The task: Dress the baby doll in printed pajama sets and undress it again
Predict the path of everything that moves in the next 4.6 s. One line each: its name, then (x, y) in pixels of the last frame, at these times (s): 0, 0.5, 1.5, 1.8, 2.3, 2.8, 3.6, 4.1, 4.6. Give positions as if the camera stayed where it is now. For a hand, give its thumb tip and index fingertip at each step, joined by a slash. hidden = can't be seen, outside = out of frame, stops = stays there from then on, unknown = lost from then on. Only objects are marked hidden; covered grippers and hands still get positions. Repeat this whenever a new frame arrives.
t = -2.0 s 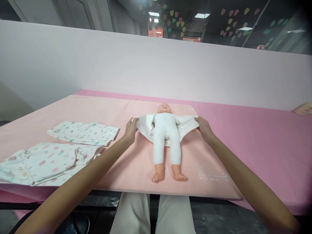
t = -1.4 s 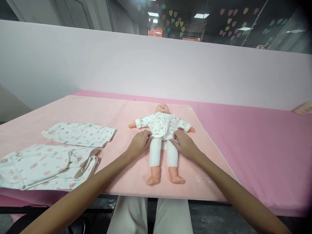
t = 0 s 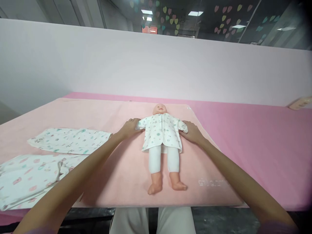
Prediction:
left hand: (144, 129)/(141, 122) (139, 128)/(141, 122) (131, 125)/(135, 123) (129, 124)/(132, 124) (131, 124)/(128, 128) (131, 126)/(129, 128) (160, 146)/(158, 142) (154, 149)/(155, 143) (144, 151)/(142, 149)
right hand: (181, 129)/(181, 124) (188, 131)/(185, 122) (191, 128)/(188, 127) (191, 124)/(188, 124) (190, 131)/(193, 134) (192, 130)/(192, 131) (169, 142)/(170, 142) (173, 146)/(174, 145) (188, 149)/(192, 153)

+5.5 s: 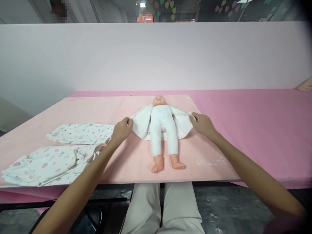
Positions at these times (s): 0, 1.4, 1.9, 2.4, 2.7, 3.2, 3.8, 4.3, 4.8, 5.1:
left hand: (132, 120)/(131, 126) (143, 116)/(137, 119) (143, 112)/(137, 112) (136, 112)/(130, 117) (133, 117)/(136, 114) (133, 118)/(136, 115) (133, 118)/(136, 115) (133, 116)/(136, 113) (134, 117)/(131, 115) (136, 118)/(134, 120)
right hand: (190, 117)/(193, 123) (177, 115)/(182, 116) (177, 112)/(183, 111) unknown

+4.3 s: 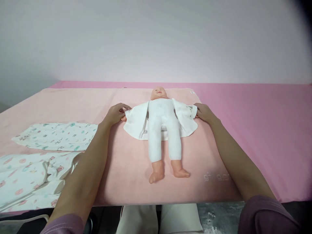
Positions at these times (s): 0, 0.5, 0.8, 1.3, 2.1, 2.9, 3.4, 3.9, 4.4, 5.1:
left hand: (126, 113)/(130, 110) (127, 115)/(123, 113) (129, 117)/(127, 119) (129, 119)/(127, 120) (197, 115)/(194, 111) (199, 110)/(200, 109) (189, 109)/(191, 110) (190, 108)/(190, 109) (190, 105)/(191, 107) (191, 108)/(192, 107)
right hand: (195, 110)/(194, 112) (195, 110)/(197, 110) (192, 116)/(192, 116) (193, 118)/(195, 119) (191, 119)/(192, 118) (192, 117)/(193, 117) (190, 116)/(190, 117) unknown

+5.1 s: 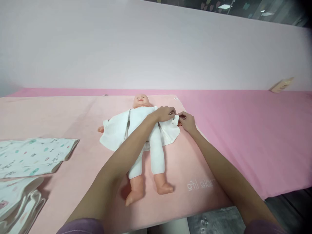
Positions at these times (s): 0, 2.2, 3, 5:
white printed pajama top: (140, 127) (139, 139) stops
white printed pajama pants: (34, 157) outside hidden hidden
left hand: (174, 115)/(175, 114) outside unknown
right hand: (180, 119)/(176, 116) outside unknown

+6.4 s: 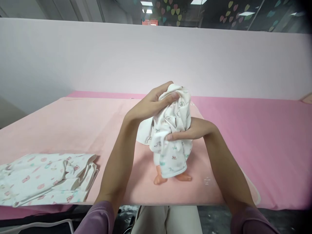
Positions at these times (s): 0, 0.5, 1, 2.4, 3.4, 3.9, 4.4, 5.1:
white printed pajama pants: (172, 130) (170, 126) (180, 128) (167, 185) (166, 165) (171, 164) stops
left hand: (185, 102)/(175, 103) (167, 106)/(169, 103) (169, 102)/(170, 96) (159, 182)/(159, 171) (157, 168)/(157, 156) (177, 153)/(178, 148) (174, 147)/(171, 146) (171, 153)/(173, 149)
right hand: (171, 145)/(160, 132) (179, 138)/(164, 121) (193, 150)/(172, 130) (169, 174)/(168, 171) (172, 167)/(169, 154) (180, 141)/(180, 141) (177, 158)/(168, 151) (178, 161)/(169, 157)

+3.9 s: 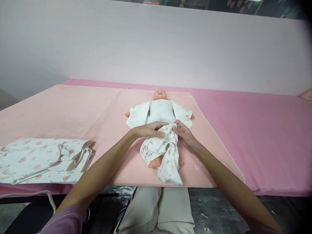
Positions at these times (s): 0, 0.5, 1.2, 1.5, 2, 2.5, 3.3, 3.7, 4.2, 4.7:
left hand: (169, 138)/(171, 134) (167, 134)/(164, 132) (164, 139)/(166, 136) (161, 149)/(164, 146) (161, 149)/(164, 146) (164, 138)/(167, 138) (161, 146)/(159, 145) (155, 156)/(159, 149) (162, 147)/(167, 142) (165, 156)/(168, 140)
right hand: (173, 128)/(174, 128) (170, 143)/(162, 138) (170, 146)/(162, 143) (173, 137)/(166, 133) (172, 138)/(165, 136) (167, 151)/(159, 143) (171, 156)/(161, 151) (170, 142)/(167, 148) (172, 148)/(164, 140) (169, 150)/(163, 145)

